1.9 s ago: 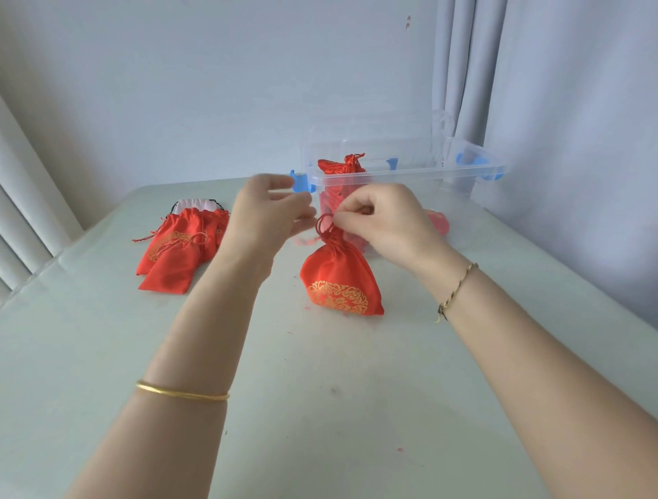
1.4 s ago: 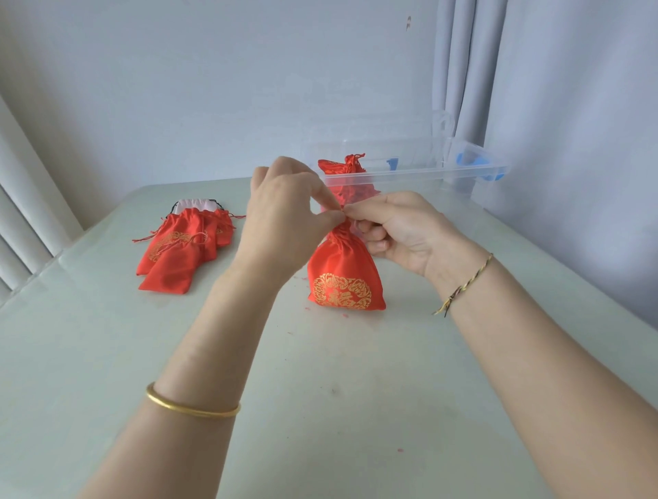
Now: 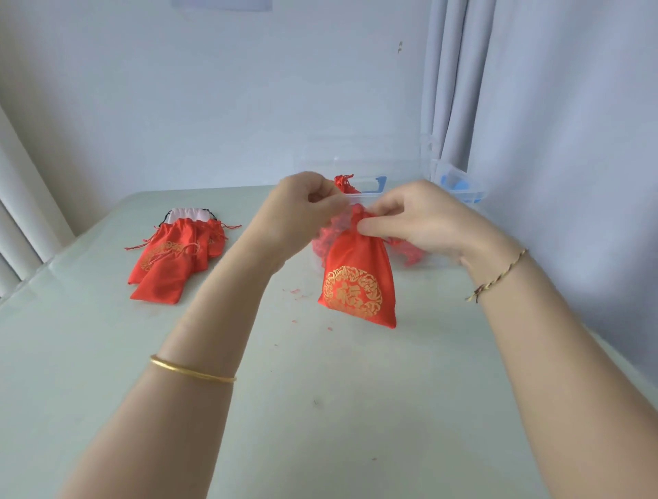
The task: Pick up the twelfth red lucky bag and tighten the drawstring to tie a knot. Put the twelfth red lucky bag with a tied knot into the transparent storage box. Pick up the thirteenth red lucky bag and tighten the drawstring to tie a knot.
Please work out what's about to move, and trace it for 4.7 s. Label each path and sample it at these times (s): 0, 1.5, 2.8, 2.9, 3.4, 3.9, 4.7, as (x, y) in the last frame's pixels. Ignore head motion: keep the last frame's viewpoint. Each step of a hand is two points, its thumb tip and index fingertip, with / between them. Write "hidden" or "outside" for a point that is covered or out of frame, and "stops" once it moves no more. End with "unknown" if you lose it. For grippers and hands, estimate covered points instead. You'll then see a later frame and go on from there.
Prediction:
red drawstring bag with gold emblem: (358, 276) (386, 237) stops
small plain red drawstring bag: (166, 277) (158, 274) (322, 292) (323, 290) (323, 291) (317, 289) (302, 319)
left hand: (344, 198)/(343, 207) (161, 270)/(149, 258) (296, 262)/(303, 260) (283, 259)/(290, 260) (240, 244)/(243, 248) (231, 242)/(230, 251) (325, 232)/(330, 240)
right hand: (356, 228)/(364, 234) (276, 254)/(256, 261) (353, 263)/(350, 269) (365, 260)/(359, 266) (393, 242)/(391, 250) (392, 227)/(400, 241) (326, 195)/(327, 226)

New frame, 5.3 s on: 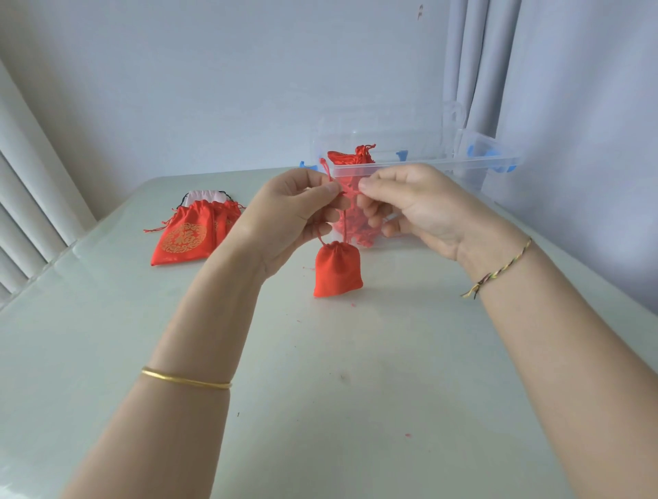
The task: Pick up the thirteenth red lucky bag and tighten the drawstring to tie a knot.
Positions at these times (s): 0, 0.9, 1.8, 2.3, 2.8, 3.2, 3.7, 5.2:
small plain red drawstring bag: (337, 270) (342, 272) (327, 270) (325, 262) (333, 265) (333, 275) (334, 275) (344, 264)
left hand: (336, 187)/(340, 194) (341, 194)/(361, 170) (329, 194)/(339, 183) (290, 190)/(300, 205) (283, 193)/(278, 208) (349, 224)/(341, 234) (339, 215)/(343, 228) (339, 231)/(342, 224)
right hand: (357, 187)/(360, 207) (352, 206)/(351, 219) (354, 207)/(362, 208) (380, 174)/(389, 199) (384, 198)/(387, 216) (380, 160)/(377, 184) (357, 212)/(353, 208) (343, 228)/(355, 231)

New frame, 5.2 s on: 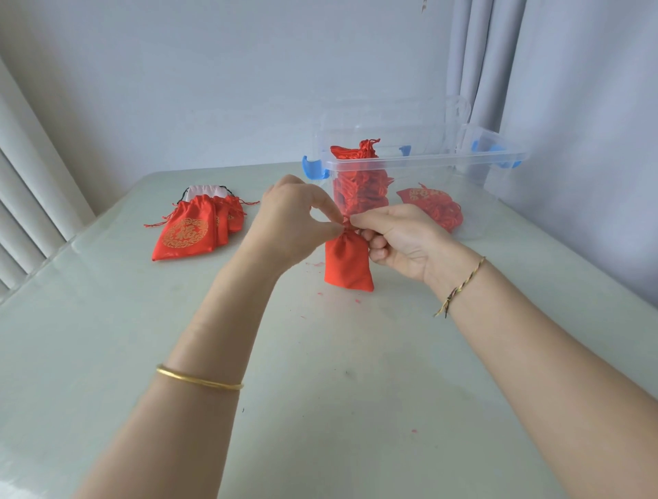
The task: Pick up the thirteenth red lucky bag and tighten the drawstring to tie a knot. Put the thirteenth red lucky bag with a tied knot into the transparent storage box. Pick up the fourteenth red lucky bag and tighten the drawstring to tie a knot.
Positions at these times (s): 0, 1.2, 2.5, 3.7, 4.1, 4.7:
small plain red drawstring bag: (347, 259) (362, 253) (435, 195) stops
red drawstring bag with gold emblem: (186, 231) (186, 231) (183, 225) (316, 283) (322, 253) (344, 252)
left hand: (344, 226)/(347, 219) (345, 200)/(349, 206) (209, 255)/(198, 246) (315, 229)/(311, 221) (302, 200)/(293, 198) (289, 214)/(297, 215)
right hand: (348, 223)/(360, 227) (362, 227)/(359, 223) (332, 199)/(318, 210) (355, 210)/(345, 236) (363, 219)/(366, 235) (390, 180)/(386, 194)

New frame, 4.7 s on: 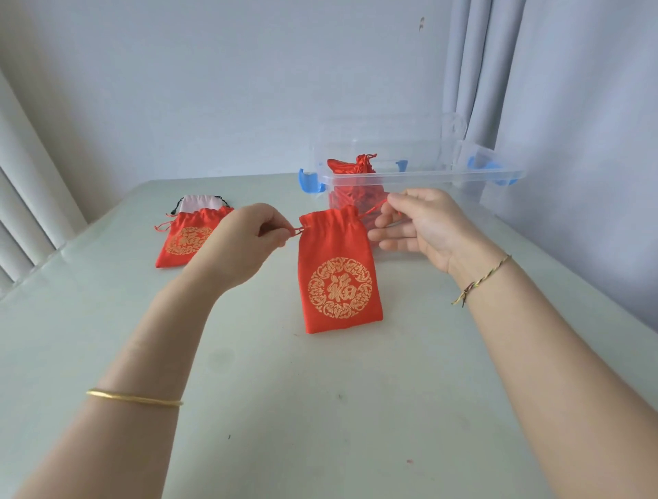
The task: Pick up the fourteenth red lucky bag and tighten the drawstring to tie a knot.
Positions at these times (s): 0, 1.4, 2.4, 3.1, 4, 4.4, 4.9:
red drawstring bag with gold emblem: (338, 273) (304, 267) (334, 266) (321, 280) (339, 261) (347, 267) (365, 277)
left hand: (283, 228)/(292, 229) (297, 160)/(317, 172) (323, 206)/(342, 190) (309, 189)/(329, 163) (322, 196)/(331, 213) (338, 213)/(338, 230) (327, 207)/(337, 222)
right hand: (387, 195)/(382, 210) (367, 147)/(360, 176) (348, 188)/(326, 195) (329, 198)/(325, 208) (374, 166)/(377, 186) (355, 183)/(342, 200) (341, 213)/(337, 200)

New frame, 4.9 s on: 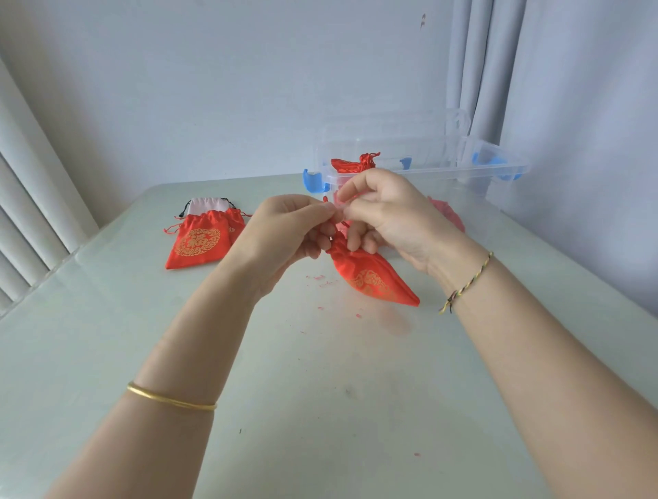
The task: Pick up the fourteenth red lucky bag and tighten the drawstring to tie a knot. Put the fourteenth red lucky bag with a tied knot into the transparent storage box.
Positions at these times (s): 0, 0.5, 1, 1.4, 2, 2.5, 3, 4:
red drawstring bag with gold emblem: (368, 273) (356, 267) (345, 264) (338, 268) (324, 275) (413, 128) (444, 167) (398, 209)
red drawstring bag with gold emblem: (199, 241) (199, 241) (199, 241) (199, 241) (199, 241) (199, 241) (199, 241) (273, 302)
left hand: (331, 206)/(342, 221) (322, 204)/(328, 213) (334, 193)/(338, 185) (335, 212)/(337, 208) (308, 206)/(311, 211) (316, 176)/(326, 162) (279, 172)/(288, 150) (293, 310)/(303, 315)
right hand: (345, 212)/(341, 200) (325, 226)/(329, 214) (339, 210)/(347, 215) (334, 211)/(345, 216) (341, 208)/(340, 194) (444, 96)/(451, 95) (449, 142)/(460, 141) (317, 261)/(312, 268)

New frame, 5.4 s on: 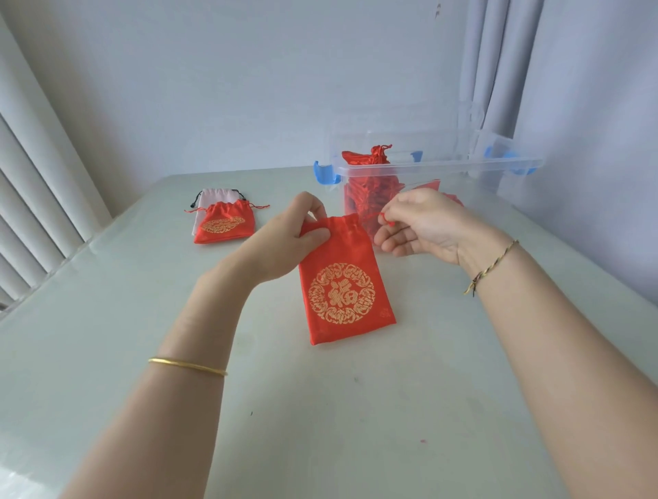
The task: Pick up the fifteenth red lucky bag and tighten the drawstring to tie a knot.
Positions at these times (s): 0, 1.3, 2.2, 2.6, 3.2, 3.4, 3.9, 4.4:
red drawstring bag with gold emblem: (342, 281) (348, 259) (327, 237) (332, 255) (344, 263) (342, 257) (352, 269) (337, 280)
left hand: (325, 227)/(324, 217) (284, 215)/(284, 223) (237, 148)/(245, 171) (358, 195)/(359, 202) (353, 176)/(361, 190) (339, 170)/(353, 176) (344, 189)/(369, 173) (339, 172)/(360, 138)
right hand: (388, 219)/(381, 221) (404, 195)/(411, 217) (419, 168)/(422, 180) (364, 136)/(359, 161) (358, 169)/(343, 192) (359, 172)/(361, 192) (362, 182)/(343, 183) (348, 190)/(347, 201)

